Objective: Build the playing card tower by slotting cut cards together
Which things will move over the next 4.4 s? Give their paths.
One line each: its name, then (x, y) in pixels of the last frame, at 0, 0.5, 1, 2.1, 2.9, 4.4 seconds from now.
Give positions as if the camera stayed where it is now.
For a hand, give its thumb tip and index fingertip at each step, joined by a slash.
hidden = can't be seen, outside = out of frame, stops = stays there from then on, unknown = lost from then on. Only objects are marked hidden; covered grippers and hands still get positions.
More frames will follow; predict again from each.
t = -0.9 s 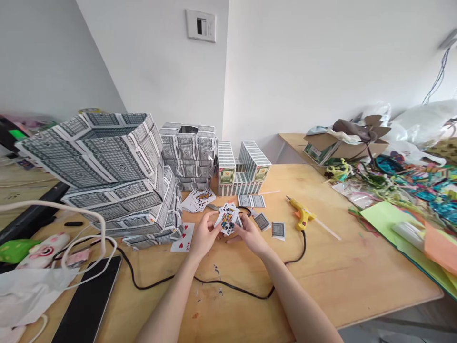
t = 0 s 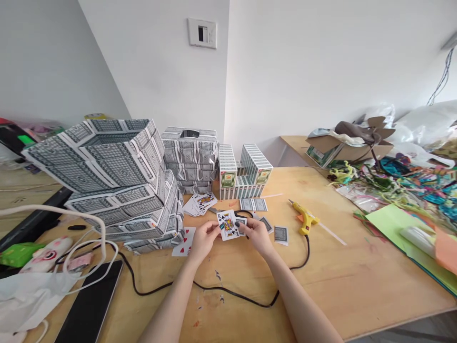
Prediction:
king playing card: (228, 225) (224, 226) (226, 232) (219, 224) (220, 228) (242, 224)
red hearts playing card: (241, 225) (235, 218) (227, 224) (229, 225) stops
right hand: (238, 224)/(243, 230) (245, 222)/(240, 221) (244, 234)/(233, 219) (236, 226)/(237, 230) (236, 228)/(238, 230) (237, 225)/(240, 226)

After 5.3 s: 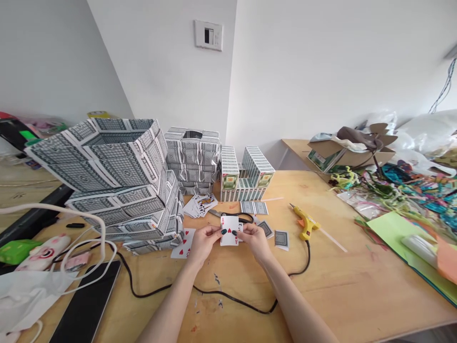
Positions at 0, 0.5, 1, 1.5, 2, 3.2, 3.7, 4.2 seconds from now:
left hand: (225, 229)/(224, 231) (225, 231)/(222, 235) (221, 227)/(217, 237) (219, 228)/(218, 237) (219, 227)/(219, 234) (220, 227)/(220, 241) (222, 227)/(224, 230) (223, 229)/(221, 236)

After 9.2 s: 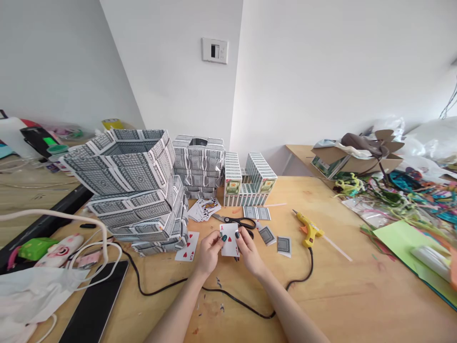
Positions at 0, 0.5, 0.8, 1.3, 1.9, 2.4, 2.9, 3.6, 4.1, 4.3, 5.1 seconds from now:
red hearts playing card: (229, 239) (230, 239) (225, 245) (218, 245) (215, 244) (218, 243) (219, 242) (219, 242) (230, 233) (230, 234) (231, 237)
left hand: (226, 237)/(225, 245) (225, 240)/(224, 247) (228, 240)/(231, 235) (226, 236)/(226, 232) (223, 233)/(222, 234) (226, 235)/(225, 232) (225, 234)/(223, 230) (226, 236)/(224, 232) (222, 233)/(223, 225) stops
right hand: (236, 236)/(235, 241) (234, 235)/(234, 245) (231, 239)/(234, 250) (224, 247)/(229, 258) (223, 249)/(225, 264) (226, 244)/(226, 259) (227, 244)/(224, 254) (227, 244)/(224, 253) (236, 234)/(231, 235) (236, 235)/(234, 226) (238, 232)/(236, 226)

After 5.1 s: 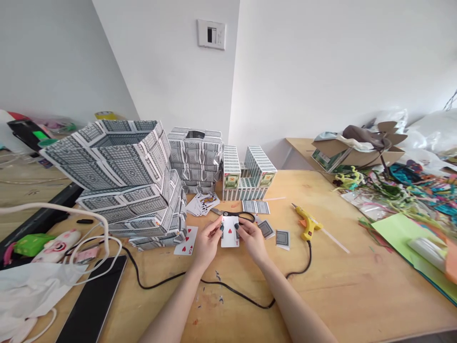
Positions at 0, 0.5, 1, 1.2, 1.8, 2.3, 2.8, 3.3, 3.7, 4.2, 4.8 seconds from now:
left hand: (222, 231)/(222, 217) (222, 231)/(222, 217) (224, 230)/(226, 222) (222, 231)/(224, 222) (222, 232)/(226, 226) (222, 234)/(227, 229) (220, 233)/(223, 231) (219, 231)/(220, 227) (220, 228)/(222, 227) (222, 227)/(222, 220) (223, 228)/(225, 224)
right hand: (237, 227)/(234, 220) (237, 227)/(234, 222) (236, 229)/(235, 226) (236, 229)/(236, 227) (235, 231)/(234, 229) (236, 233)/(237, 231) (233, 233)/(236, 231) stops

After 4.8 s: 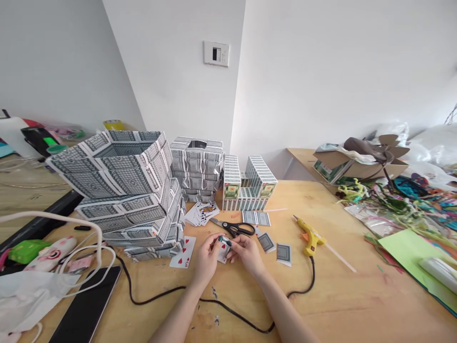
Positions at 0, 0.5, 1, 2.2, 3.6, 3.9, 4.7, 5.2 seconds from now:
red hearts playing card: (224, 249) (224, 248) (226, 244) (228, 242) (228, 242) (228, 237) (220, 244) (221, 243)
left hand: (222, 240)/(224, 235) (225, 242)/(225, 240) (222, 242)/(226, 240) (223, 247)/(226, 243) (221, 247)/(228, 241) (224, 244)/(221, 237) (213, 236)/(215, 234) (212, 239)/(217, 235)
right hand: (230, 242)/(232, 245) (229, 244)/(230, 251) (232, 244)/(229, 243) (233, 246)/(231, 246) (234, 243)/(232, 245) (238, 237)/(239, 240) (225, 252)/(229, 257) (227, 247)/(228, 240)

